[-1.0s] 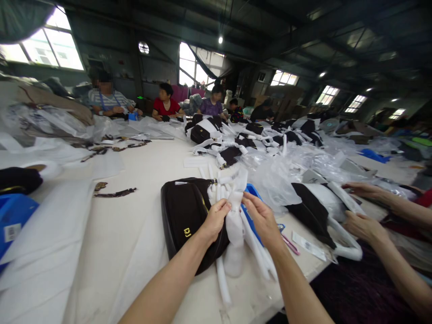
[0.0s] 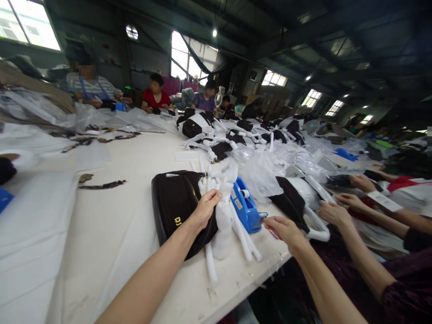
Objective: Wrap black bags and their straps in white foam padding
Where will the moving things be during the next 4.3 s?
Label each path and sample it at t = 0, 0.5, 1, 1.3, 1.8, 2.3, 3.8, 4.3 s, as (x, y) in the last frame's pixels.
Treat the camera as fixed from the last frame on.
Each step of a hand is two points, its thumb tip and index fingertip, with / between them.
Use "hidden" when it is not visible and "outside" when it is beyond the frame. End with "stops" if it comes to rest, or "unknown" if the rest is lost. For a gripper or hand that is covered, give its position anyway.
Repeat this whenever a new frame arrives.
left hand: (226, 195)/(223, 199) (218, 190)/(220, 194) (221, 191)/(219, 197) (222, 192)/(220, 197) (221, 193)/(224, 198) (224, 192)/(222, 199) (225, 194)/(225, 193) (221, 193)/(222, 195)
right hand: (265, 223)/(268, 232) (238, 199)/(239, 206) (226, 192)/(231, 200) (226, 192)/(231, 199) (228, 194)/(228, 194) (228, 192)/(232, 192) (257, 200)/(258, 206) (267, 213)/(272, 221)

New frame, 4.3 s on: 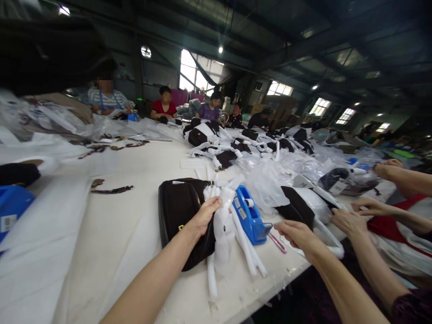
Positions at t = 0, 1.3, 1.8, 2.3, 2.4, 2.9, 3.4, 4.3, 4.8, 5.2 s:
black handbag with gold zippers: (185, 220) (185, 220) (185, 220) (185, 220) (185, 220) (197, 228) (201, 227) (191, 208) (197, 194) (198, 197)
white foam strap wrapping: (224, 225) (226, 226) (227, 226) (228, 226) (228, 226) (238, 230) (244, 225) (241, 196) (262, 144) (289, 118)
left hand: (225, 201)/(225, 203) (226, 204)/(226, 204) (230, 207)/(229, 206) (229, 206)/(229, 206) (230, 207)/(230, 205) (218, 189)/(219, 191) (218, 174)/(215, 175) (190, 163)/(187, 156) (176, 142)/(173, 136) (167, 135)/(164, 128)
right hand: (273, 224)/(278, 233) (233, 201)/(242, 203) (234, 204)/(234, 209) (231, 205)/(225, 200) (228, 204)/(222, 198) (245, 208)/(236, 205) (251, 208)/(243, 201) (246, 192)/(236, 186) (254, 158)/(251, 158) (275, 144)/(273, 148)

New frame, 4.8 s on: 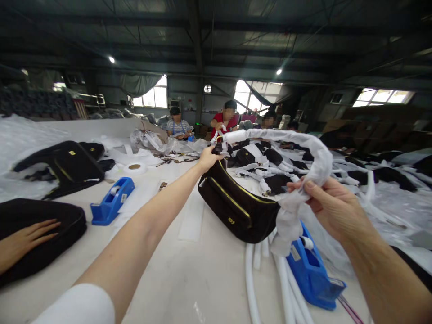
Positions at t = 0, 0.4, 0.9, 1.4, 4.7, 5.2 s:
black handbag with gold zippers: (238, 205) (238, 204) (206, 261) (193, 225) (202, 216) (201, 218)
white foam strap wrapping: (314, 167) (346, 140) (273, 170) (248, 148) (197, 179) (195, 181)
left hand: (224, 158)/(223, 153) (218, 153)/(217, 147) (173, 196)/(168, 196) (173, 155)/(167, 163) (170, 219)/(167, 224) (179, 234)/(178, 224)
right hand: (302, 180)/(301, 181) (324, 167)/(327, 172) (276, 190)/(267, 190) (271, 206)/(270, 212) (222, 206)/(224, 213) (227, 216)/(229, 215)

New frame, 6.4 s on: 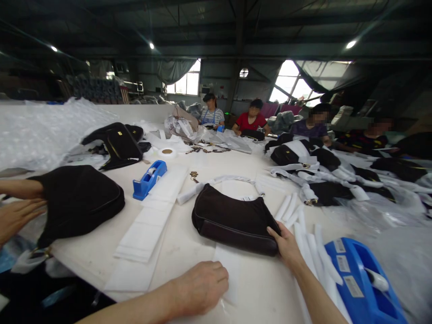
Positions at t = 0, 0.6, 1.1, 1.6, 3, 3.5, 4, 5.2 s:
black handbag with gold zippers: (234, 221) (235, 219) (238, 226) (238, 221) (235, 219) (226, 214) (232, 219) (229, 216)
white foam strap wrapping: (236, 178) (234, 177) (234, 177) (234, 177) (234, 177) (231, 176) (222, 187) (216, 183)
left hand: (222, 293)/(220, 295) (241, 237)/(233, 215) (249, 214)/(243, 204) (248, 213)/(242, 204) (248, 211)/(242, 204) (248, 222)/(244, 205) (249, 213)/(242, 203) (241, 208)/(233, 198)
right hand: (267, 226)/(267, 220) (244, 246)/(239, 226) (268, 202)/(269, 204) (258, 194)/(254, 192) (263, 184)/(263, 186) (236, 177)/(237, 175) (232, 196)/(233, 200) unknown

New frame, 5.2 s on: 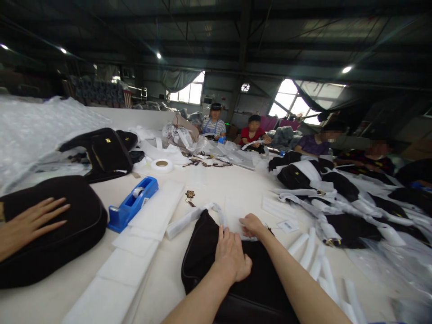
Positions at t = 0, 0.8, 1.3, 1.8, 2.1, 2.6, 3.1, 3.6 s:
black handbag with gold zippers: (233, 265) (243, 279) (242, 278) (243, 279) (243, 278) (247, 286) (248, 284) (245, 279)
white foam sheet: (235, 212) (242, 232) (239, 220) (244, 223) (242, 246) (248, 283) (247, 292) (245, 288)
left hand: (250, 255)/(237, 235) (230, 238)/(230, 222) (229, 229)/(232, 233) (230, 231)/(233, 236) (228, 237)/(235, 240) (225, 276)/(244, 267) outside/(247, 285) (234, 307)/(244, 307)

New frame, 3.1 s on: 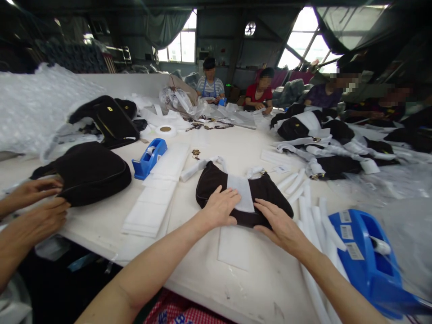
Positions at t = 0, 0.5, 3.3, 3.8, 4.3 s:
white foam sheet: (161, 182) (161, 182) hidden (269, 156) hidden
left hand: (235, 222)/(242, 198) (233, 210)/(240, 209) (232, 209)/(240, 203) stops

